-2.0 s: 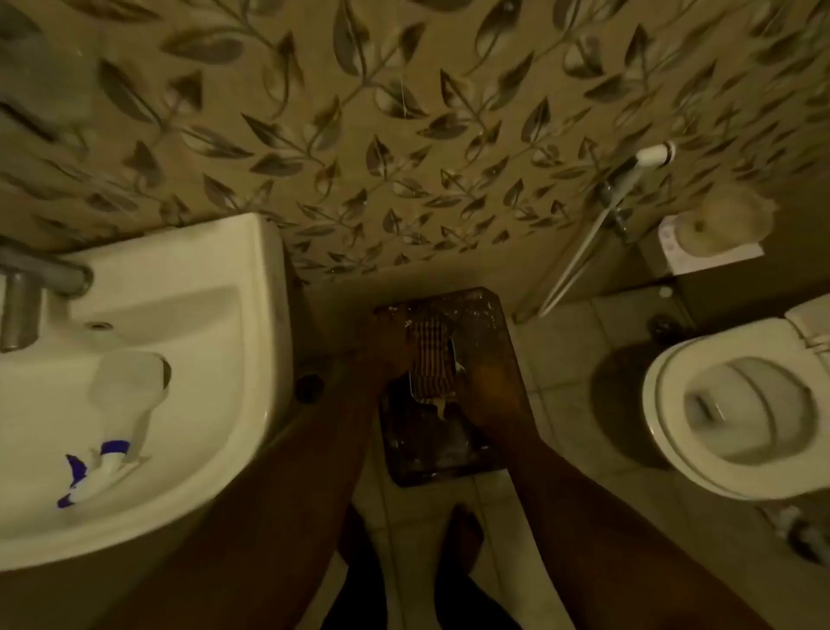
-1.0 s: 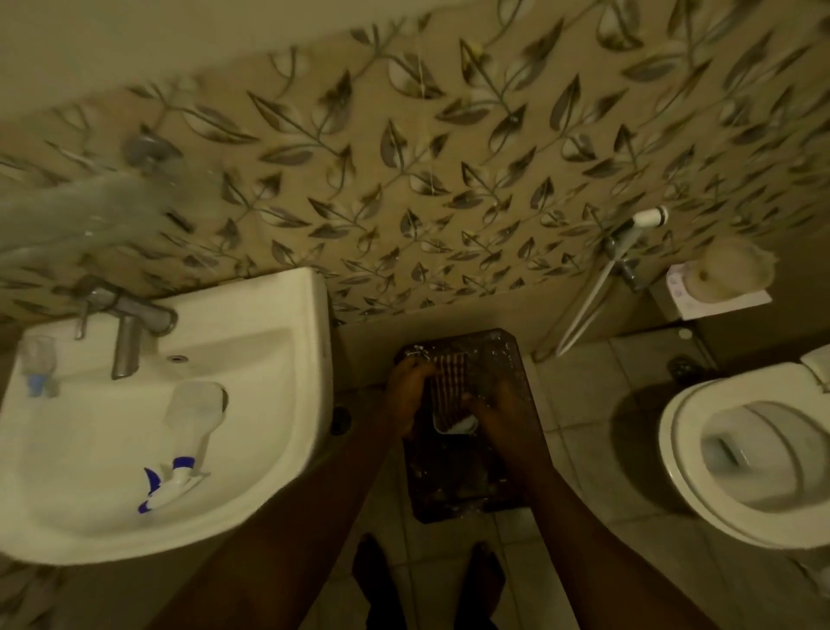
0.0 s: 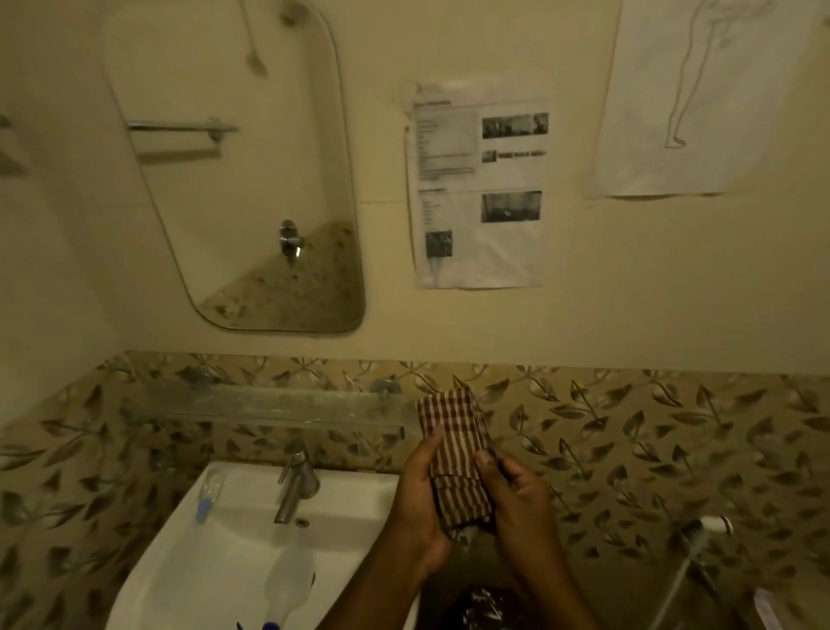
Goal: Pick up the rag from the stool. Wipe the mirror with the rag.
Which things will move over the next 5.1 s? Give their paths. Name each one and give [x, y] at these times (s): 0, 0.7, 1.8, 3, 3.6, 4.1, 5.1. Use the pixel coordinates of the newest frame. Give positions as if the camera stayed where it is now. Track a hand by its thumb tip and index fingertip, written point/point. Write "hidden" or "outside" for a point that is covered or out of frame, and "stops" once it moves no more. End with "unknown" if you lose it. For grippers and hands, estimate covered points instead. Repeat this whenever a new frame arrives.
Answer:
red-and-white checked rag: [458, 461] [308, 357] [184, 11] [291, 32] [295, 44] [307, 64] [301, 86]
left hand: [446, 432]/[477, 439] [311, 349]/[313, 335] outside [305, 53]/outside [327, 83]/[293, 3] [347, 118]/[314, 34] [313, 145]/[328, 78]
right hand: [482, 452]/[468, 443] [344, 339]/[331, 345] [371, 93]/[386, 30] [340, 98]/[331, 5] [341, 102]/[330, 18] [342, 100]/[334, 17] [340, 113]/[334, 17]

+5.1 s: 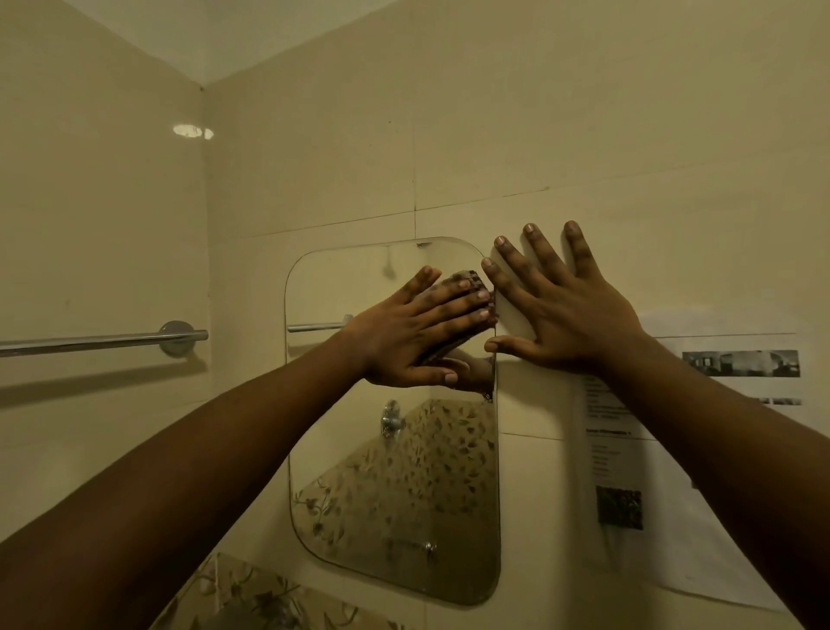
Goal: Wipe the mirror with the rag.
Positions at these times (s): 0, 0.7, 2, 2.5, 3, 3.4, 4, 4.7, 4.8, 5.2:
red-and-white checked rag: [451, 312] [435, 284] [367, 295] [340, 297] [331, 302] [324, 307] [320, 327] [333, 341] [336, 341] [359, 343]
left hand: [455, 368]/[480, 304] [463, 319]/[449, 250] [396, 302]/[365, 247] [363, 295]/[329, 252] [342, 281]/[306, 256] [333, 279]/[294, 266] [328, 298]/[281, 299] [354, 331]/[307, 302] [355, 331]/[310, 304] [386, 330]/[333, 304]

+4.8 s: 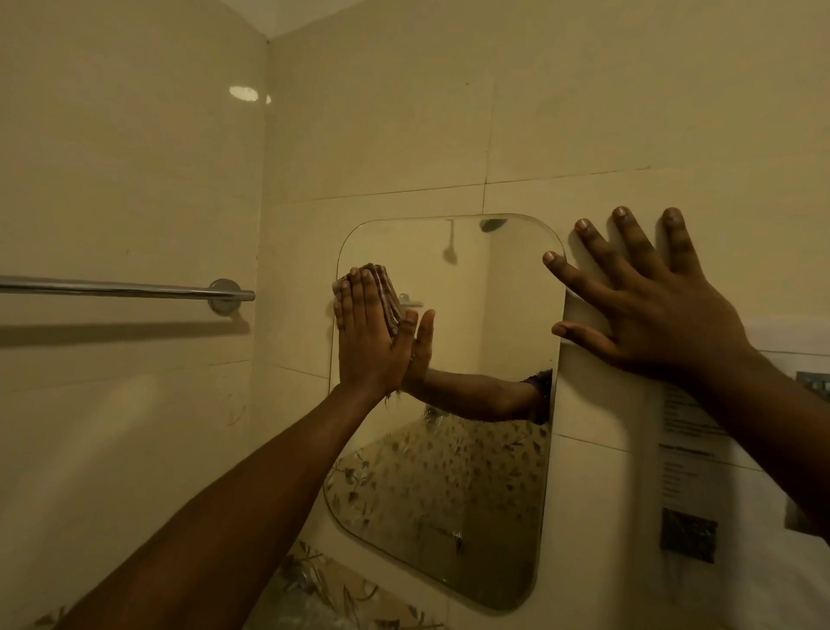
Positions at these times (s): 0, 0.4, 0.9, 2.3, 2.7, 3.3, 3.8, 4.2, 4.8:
red-and-white checked rag: [384, 317] [409, 321] [466, 325] [527, 387] [497, 377] [443, 364] [405, 354] [370, 348] [365, 361]
left hand: [407, 308]/[360, 275] [440, 311]/[385, 278] [515, 343]/[463, 280] [514, 451]/[557, 389] [507, 438]/[522, 362] [464, 401]/[444, 332] [423, 368]/[393, 314] [388, 339]/[348, 304] [365, 331]/[321, 343]
right hand: [562, 327]/[560, 247] [562, 327]/[559, 247] [574, 311]/[561, 246] stops

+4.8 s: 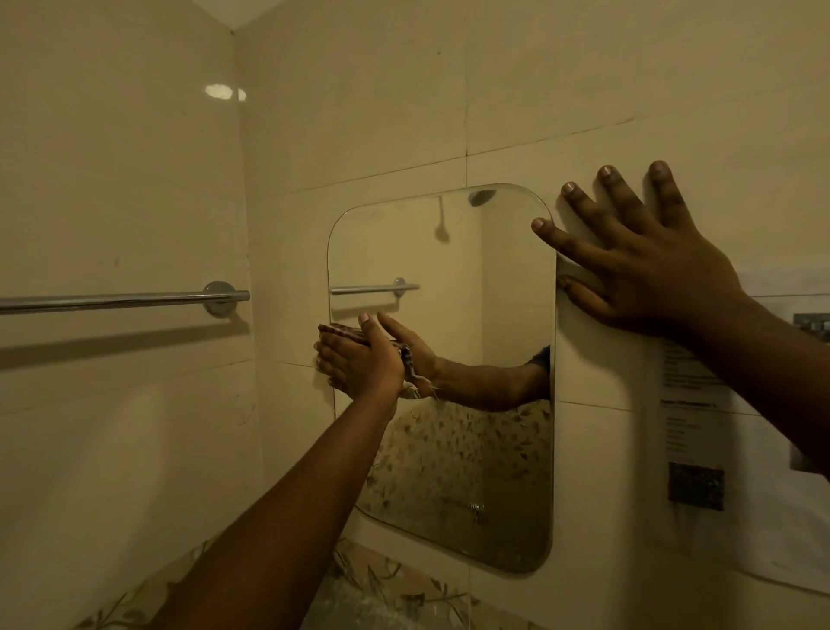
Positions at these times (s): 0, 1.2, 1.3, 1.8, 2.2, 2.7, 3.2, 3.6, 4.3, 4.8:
red-and-white checked rag: [366, 348] [471, 359] [480, 363] [522, 378] [529, 409] [440, 395] [377, 380] [361, 384] [383, 404] [416, 397]
left hand: [362, 318]/[320, 335] [524, 361]/[456, 318] [533, 374]/[470, 320] [558, 442]/[542, 356] [530, 476]/[556, 411] [461, 441]/[456, 376] [397, 387]/[366, 346] [363, 376]/[330, 356] [377, 377]/[339, 384] [441, 390]/[390, 366]

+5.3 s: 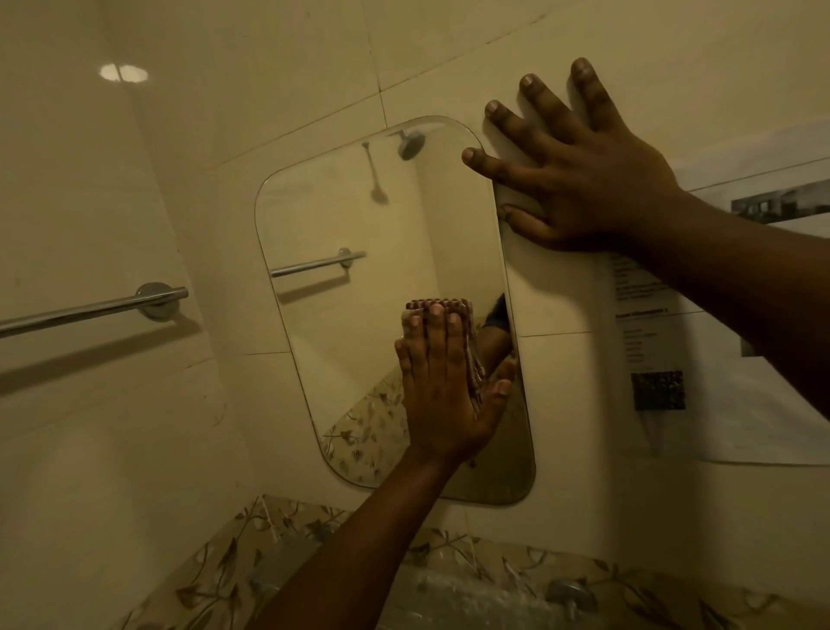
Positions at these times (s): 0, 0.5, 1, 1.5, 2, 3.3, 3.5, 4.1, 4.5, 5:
red-and-white checked rag: [446, 351] [484, 366] [493, 406] [488, 429] [441, 413] [347, 417] [355, 430] [399, 465] [446, 475] [491, 477]
left hand: [498, 370]/[444, 312] [515, 428]/[508, 351] [487, 467]/[522, 414] [472, 482]/[516, 444] [463, 451]/[458, 395] [327, 395]/[298, 409] [335, 410]/[309, 429] [380, 437]/[352, 463] [441, 449]/[392, 473] [533, 468]/[456, 462]

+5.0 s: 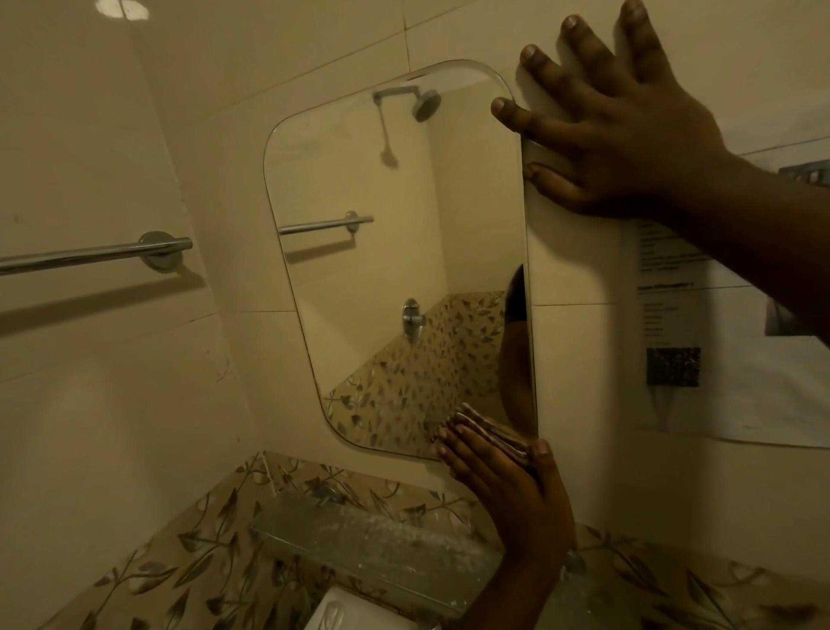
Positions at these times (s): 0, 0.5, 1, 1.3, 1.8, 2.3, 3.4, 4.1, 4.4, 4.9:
red-and-white checked rag: [493, 444] [525, 425] [516, 349] [498, 294] [473, 200] [458, 136] [370, 149] [312, 184] [313, 197] [314, 246]
left hand: [535, 438]/[458, 428] [586, 461]/[531, 397] [541, 408]/[539, 337] [512, 353]/[519, 279] [490, 257]/[492, 172] [498, 179]/[477, 85] [407, 144]/[355, 78] [335, 157]/[276, 127] [330, 169]/[274, 141] [337, 228]/[280, 195]
right hand: [530, 168]/[508, 86] [533, 166]/[508, 85] [532, 167]/[510, 80] [533, 164]/[513, 81] [542, 149]/[528, 67] [534, 160]/[528, 68] [539, 159]/[520, 80] stops

